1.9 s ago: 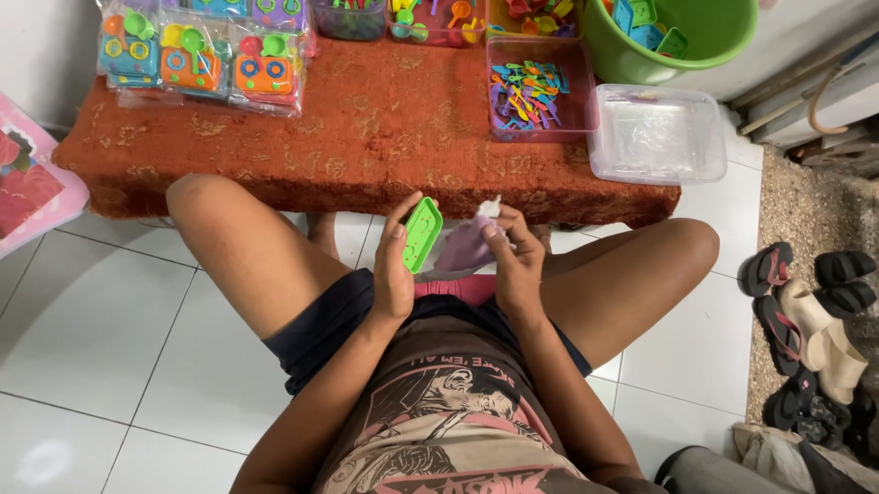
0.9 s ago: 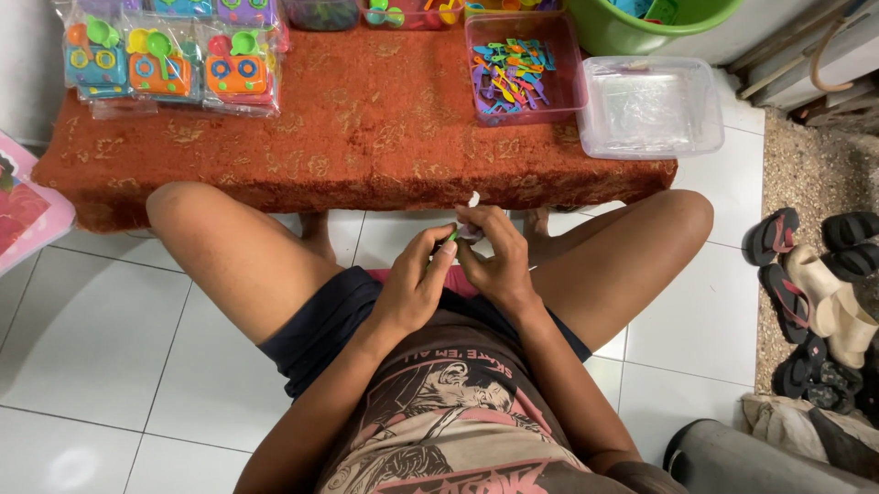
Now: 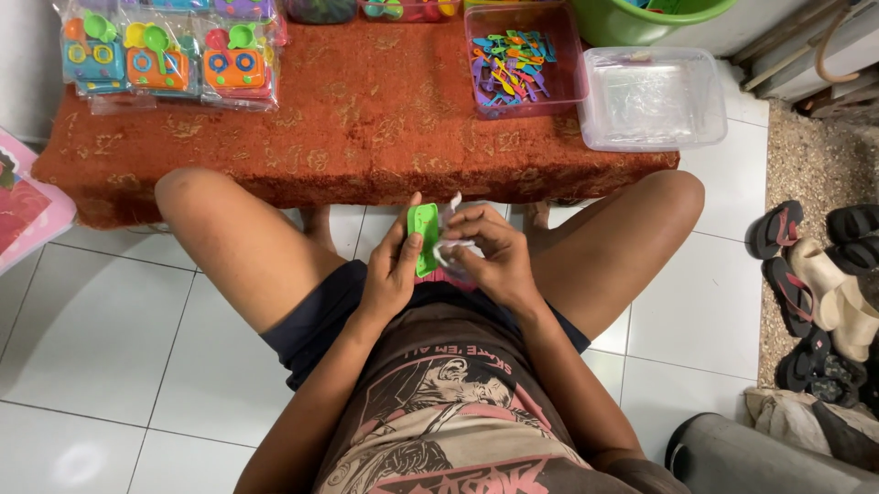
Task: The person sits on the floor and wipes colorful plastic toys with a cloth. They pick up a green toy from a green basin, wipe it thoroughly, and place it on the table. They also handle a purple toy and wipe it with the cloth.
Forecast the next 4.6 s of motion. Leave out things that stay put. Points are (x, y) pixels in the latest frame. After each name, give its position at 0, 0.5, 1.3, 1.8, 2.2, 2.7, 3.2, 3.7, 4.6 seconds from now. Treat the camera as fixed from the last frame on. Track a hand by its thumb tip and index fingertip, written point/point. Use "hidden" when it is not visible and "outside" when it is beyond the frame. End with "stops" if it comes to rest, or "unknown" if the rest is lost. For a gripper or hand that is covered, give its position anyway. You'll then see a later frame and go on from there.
green toy stove: (423, 236) (431, 246) (423, 239) (442, 244) (428, 243) (434, 252) stops
purple and grey cloth: (455, 250) (443, 257) (439, 261) (449, 266) (440, 260) (442, 268) (445, 262) stops
left hand: (412, 233)/(412, 191) (414, 228)/(442, 211) (405, 228)/(425, 200) (430, 247)/(451, 214) (419, 235)/(436, 208) (430, 243)/(446, 221) (425, 241)/(435, 209) (429, 248)/(442, 212) (423, 249)/(426, 209)
right hand: (446, 247)/(449, 236) (427, 248)/(455, 210) (438, 243)/(450, 245) (442, 249)/(454, 225) (444, 232)/(456, 233) (443, 233)/(437, 229) (447, 233)/(449, 226) (448, 236)/(449, 226) (444, 238)/(456, 221)

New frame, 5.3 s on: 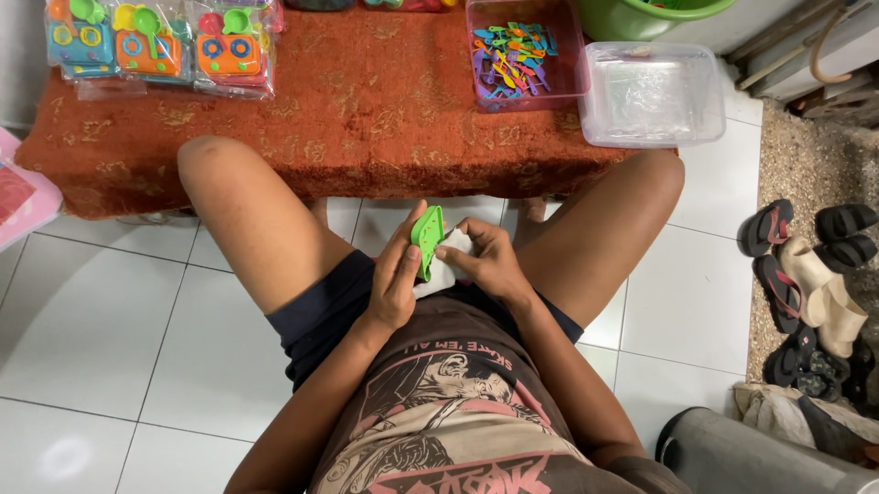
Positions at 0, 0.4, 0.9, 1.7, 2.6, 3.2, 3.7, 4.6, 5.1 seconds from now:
green toy stove: (427, 240) (424, 239) (415, 234) (424, 250) (401, 234) (415, 231) (421, 157) (373, 45) (392, 13)
purple and grey cloth: (445, 263) (445, 250) (448, 252) (449, 238) (433, 250) (433, 251) (444, 189) (423, 39) (320, 30)
left hand: (411, 245)/(417, 201) (405, 240)/(420, 197) (387, 226)/(417, 198) (383, 231)/(411, 197) (391, 224)/(410, 205) (413, 228)/(418, 198) (432, 175)/(415, 137) (454, 57)/(463, 60) (376, 26)/(391, 28)
right hand: (435, 256)/(447, 249) (453, 242)/(450, 234) (452, 229)/(450, 224) (440, 232)/(451, 222) (429, 227)/(434, 219) (428, 230)/(437, 214) (461, 169)/(468, 166) (388, 71)/(391, 41) outside

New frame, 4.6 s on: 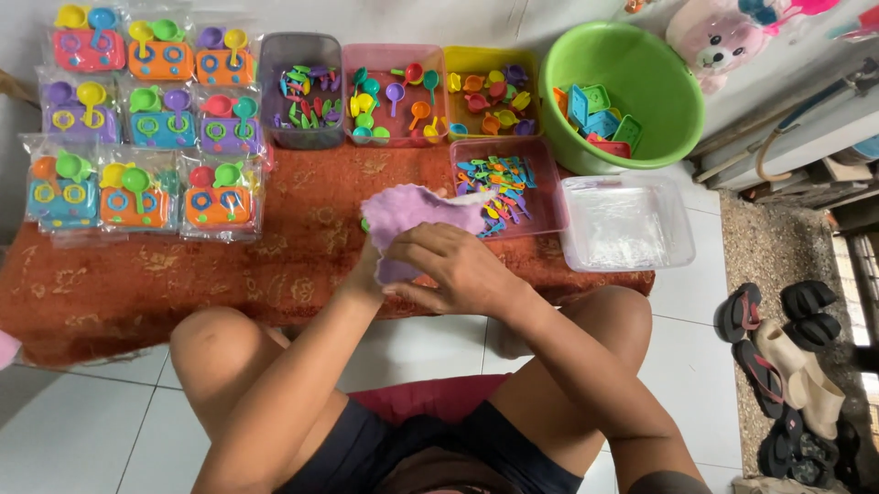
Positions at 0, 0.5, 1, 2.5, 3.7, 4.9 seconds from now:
green toy stove: (365, 224) (385, 201) (385, 201) (385, 201) hidden hidden
purple and grey cloth: (415, 224) (312, 203) (313, 197) (400, 165) (430, 183) (423, 178)
small yellow toy pot: (505, 118) hidden hidden (387, 159) hidden hidden
left hand: (442, 221)/(450, 217) (367, 199)/(381, 197) (350, 183)/(364, 182) (372, 135)/(386, 135) (427, 169)/(433, 163) (423, 160)/(420, 161)
right hand: (385, 285)/(387, 258) (509, 119)/(510, 121) (498, 125)/(495, 114) (452, 173)/(444, 175) (440, 170)/(437, 184) (425, 182)/(421, 165)

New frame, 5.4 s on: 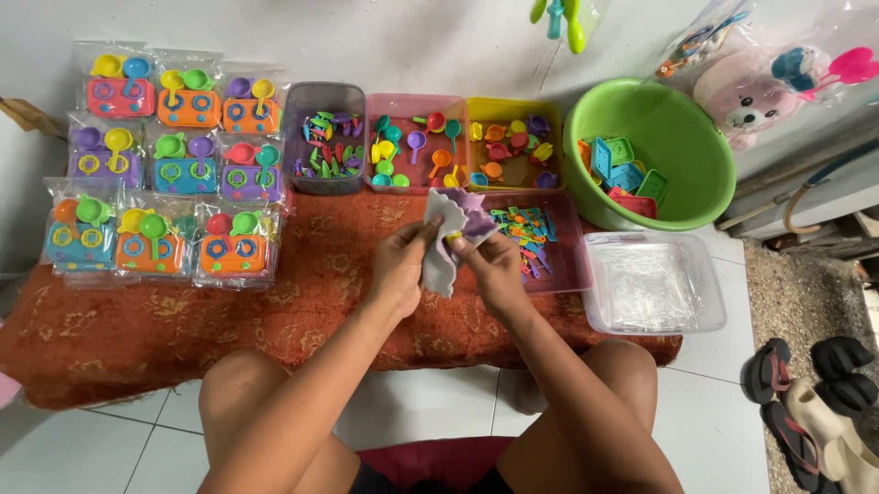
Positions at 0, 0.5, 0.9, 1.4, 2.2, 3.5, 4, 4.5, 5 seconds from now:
purple and grey cloth: (450, 236) (434, 230) (440, 241) (447, 243) (439, 230) (434, 237) (438, 238) (423, 236) (456, 242)
small yellow toy pot: (453, 237) (431, 238) (445, 242) (461, 246) hidden hidden hidden (487, 210) (467, 229)
left hand: (441, 220)/(442, 227) (433, 210)/(430, 222) (449, 220)/(444, 219) (449, 220)/(451, 224) (442, 216)/(446, 223) (432, 222)/(432, 225) (446, 228)/(442, 227) (393, 214)/(412, 216) (475, 253)/(472, 236)
right hand: (451, 241)/(451, 236) (433, 254)/(430, 240) (441, 253)/(436, 226) (468, 229)/(452, 227) (439, 252)/(434, 242) (435, 246)/(441, 244) (451, 246)/(450, 227) (477, 218)/(497, 198) (469, 239)/(479, 231)

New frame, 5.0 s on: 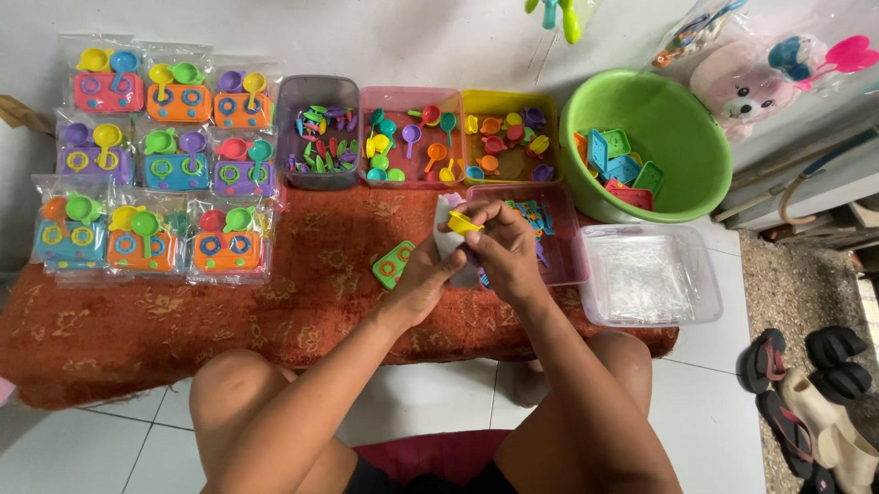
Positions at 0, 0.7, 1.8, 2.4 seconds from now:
purple and grey cloth: (452, 236) (430, 236) (433, 242) (410, 221)
small yellow toy pot: (463, 222) (457, 229) (437, 244) (455, 229)
left hand: (471, 246)/(469, 230) (418, 209)/(450, 206) (414, 211)/(449, 213) (393, 199)/(417, 188)
right hand: (465, 233)/(475, 224) (446, 240)/(455, 211) (421, 259)/(432, 227) (441, 241)/(447, 216)

